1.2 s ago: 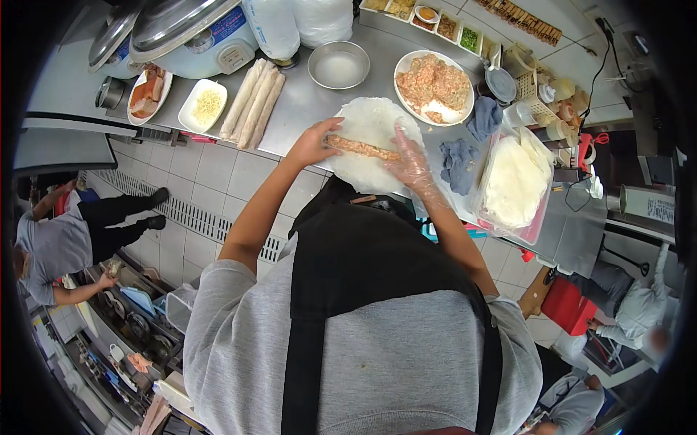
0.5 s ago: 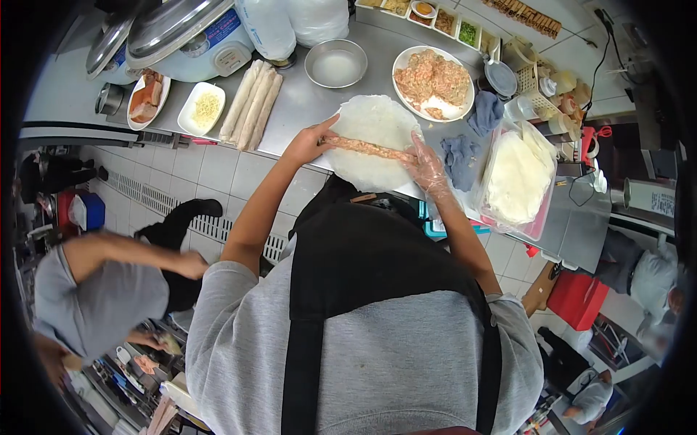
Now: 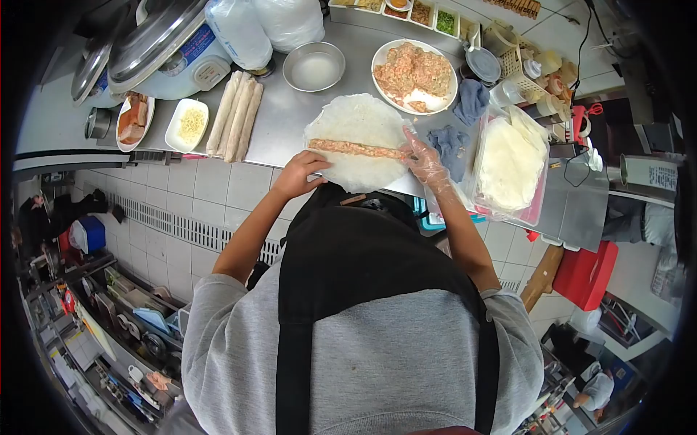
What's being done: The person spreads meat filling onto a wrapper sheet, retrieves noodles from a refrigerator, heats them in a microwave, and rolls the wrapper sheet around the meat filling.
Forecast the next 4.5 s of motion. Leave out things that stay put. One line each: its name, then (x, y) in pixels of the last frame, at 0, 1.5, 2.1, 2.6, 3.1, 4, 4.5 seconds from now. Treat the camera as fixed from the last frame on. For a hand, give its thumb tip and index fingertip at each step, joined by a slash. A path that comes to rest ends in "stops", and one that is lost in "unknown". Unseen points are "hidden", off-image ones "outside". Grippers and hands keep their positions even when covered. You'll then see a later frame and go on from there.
round white wrapper sheet with meat filling: (358, 142) (362, 129) (350, 131) stops
left hand: (324, 180)/(330, 165) (335, 150)/(335, 110) (420, 199)/(434, 142) (432, 143)/(449, 106) (446, 133)/(435, 86) (422, 130)/(413, 126) (425, 134)/(420, 125)
right hand: (403, 162)/(408, 127) (341, 150)/(337, 116) (416, 104)/(446, 92) (424, 102)/(424, 96) (424, 132)/(427, 118) (415, 126)/(451, 114) (429, 129)/(467, 117)

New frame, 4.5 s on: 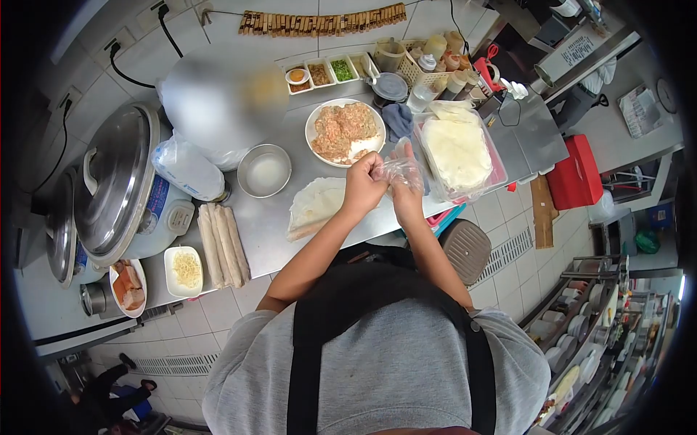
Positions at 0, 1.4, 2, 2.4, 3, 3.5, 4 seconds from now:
left hand: (385, 179)/(378, 175) (407, 156)/(400, 159) (408, 166)/(404, 164) (400, 224)/(399, 219) (313, 241)/(298, 210) (308, 242)/(293, 212) (359, 239)/(362, 223)
right hand: (386, 174)/(406, 145) (404, 151)/(442, 132) (410, 146)/(443, 123) (418, 127)/(424, 115) (345, 226)/(327, 198) (356, 220)/(340, 201) (336, 182)/(331, 180)

